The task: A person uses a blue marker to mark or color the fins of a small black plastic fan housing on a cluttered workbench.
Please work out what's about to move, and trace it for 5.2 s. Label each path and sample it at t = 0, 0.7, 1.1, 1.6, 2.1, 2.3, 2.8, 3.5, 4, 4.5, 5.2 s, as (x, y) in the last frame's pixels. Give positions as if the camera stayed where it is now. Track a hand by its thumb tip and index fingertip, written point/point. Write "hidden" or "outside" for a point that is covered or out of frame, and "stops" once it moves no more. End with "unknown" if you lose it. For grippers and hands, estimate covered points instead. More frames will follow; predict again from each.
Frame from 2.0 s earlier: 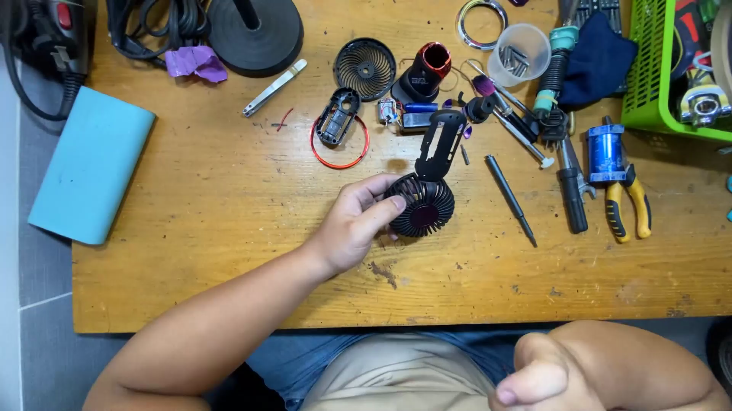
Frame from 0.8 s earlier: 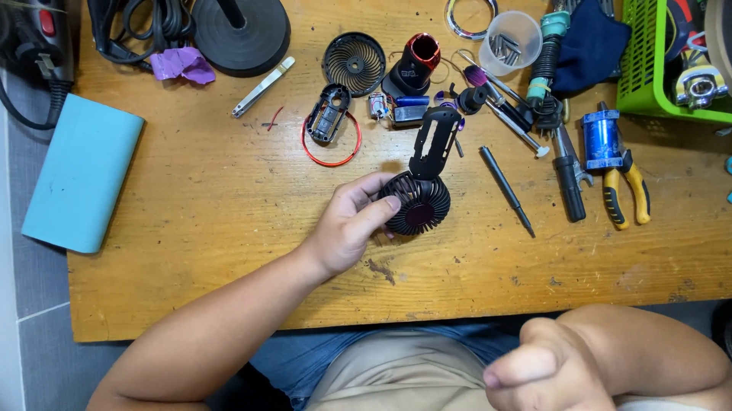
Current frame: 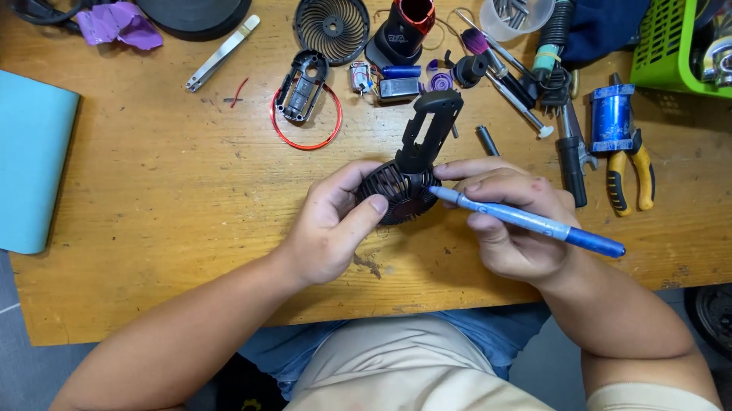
blue marker pen: (526, 220) (518, 228) (515, 230) (508, 232) (506, 234) (508, 234) (508, 238) (518, 224) (522, 230) (510, 237) (508, 236)
right hand: (478, 219)/(471, 196) (464, 225)/(459, 200) (459, 227)/(457, 204) (454, 231)/(458, 205) (451, 230)/(450, 208) (454, 230)/(452, 207) (454, 234)/(451, 213) (461, 225)/(458, 198) (463, 230)/(461, 207) (454, 232)/(452, 212) (452, 233)/(449, 212)

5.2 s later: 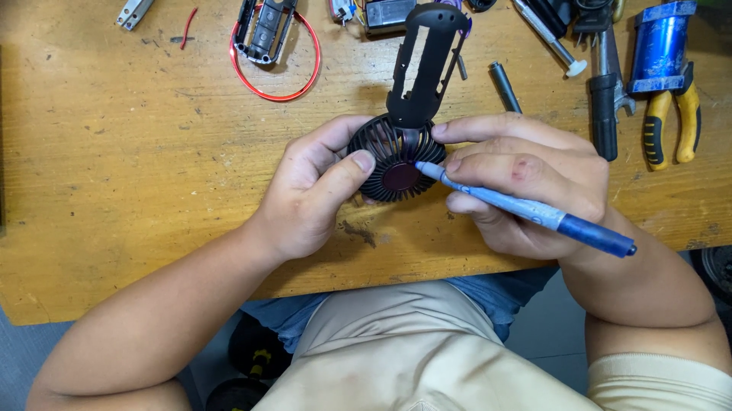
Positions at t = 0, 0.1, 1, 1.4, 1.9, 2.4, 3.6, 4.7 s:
blue marker pen: (525, 208) (529, 202) (520, 211) (526, 207) (529, 206) (531, 210) (539, 217) (533, 221)
left hand: (369, 155)/(390, 130) (369, 155)/(393, 130) (369, 155)/(393, 130) (371, 157)/(394, 131) (372, 159)/(391, 131) (370, 159)/(393, 138) (371, 172)/(382, 162) (373, 169)/(388, 154)
right hand: (454, 204)/(451, 176) (458, 196)/(458, 168) (451, 207)/(447, 176) (455, 199)/(455, 171) (458, 197)/(457, 168) (459, 201)/(460, 174) (464, 207)/(467, 178) (457, 208)/(461, 182)

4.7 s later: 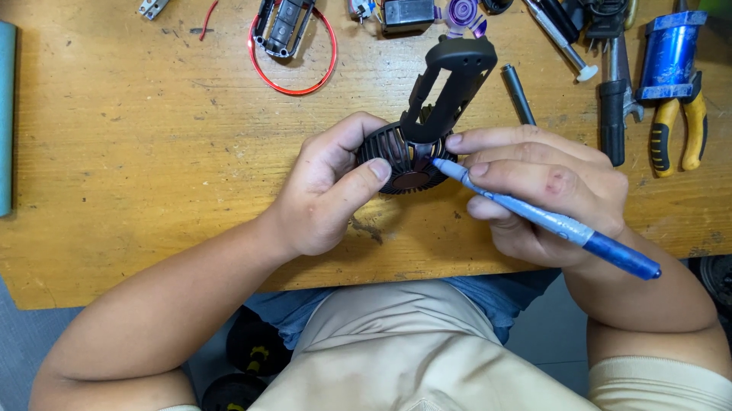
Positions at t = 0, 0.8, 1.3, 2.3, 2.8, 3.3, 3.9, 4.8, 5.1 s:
blue marker pen: (546, 217) (534, 226) (535, 224) (541, 220) (536, 221) (540, 218) (553, 211) (548, 214) (553, 199)
right hand: (471, 203)/(475, 178) (463, 214)/(467, 187) (466, 210)/(468, 183) (470, 208)/(472, 180) (470, 215)/(468, 185) (468, 213)/(467, 186) (482, 211)/(478, 181) (478, 212)/(474, 182) (487, 196)/(476, 171)

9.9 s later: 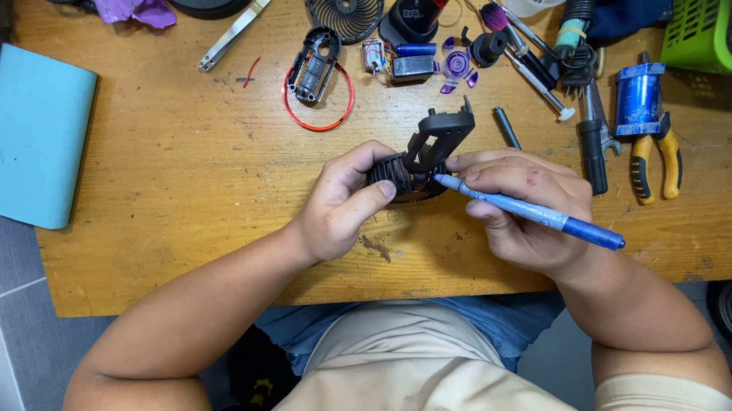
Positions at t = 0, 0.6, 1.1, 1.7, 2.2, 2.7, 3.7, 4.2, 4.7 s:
blue marker pen: (528, 210) (529, 218) (528, 218) (525, 219) stops

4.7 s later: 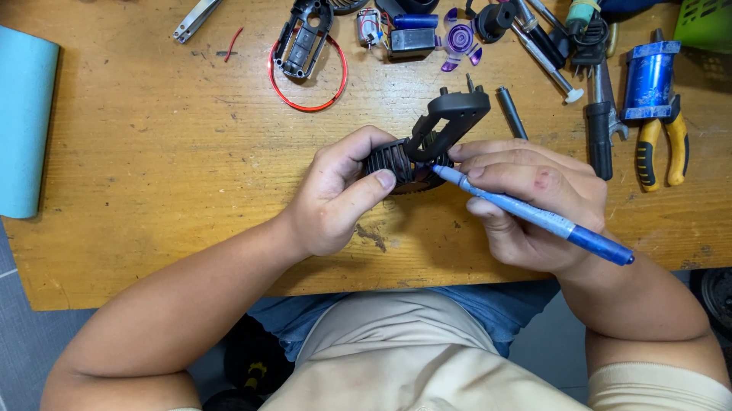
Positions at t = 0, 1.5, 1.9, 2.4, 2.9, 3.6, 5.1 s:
right hand: (472, 202)/(471, 180) (476, 217)/(467, 190) (473, 210)/(467, 185) (471, 214)/(467, 191) (478, 208)/(473, 183) (467, 212)/(466, 182) (483, 204)/(478, 181)

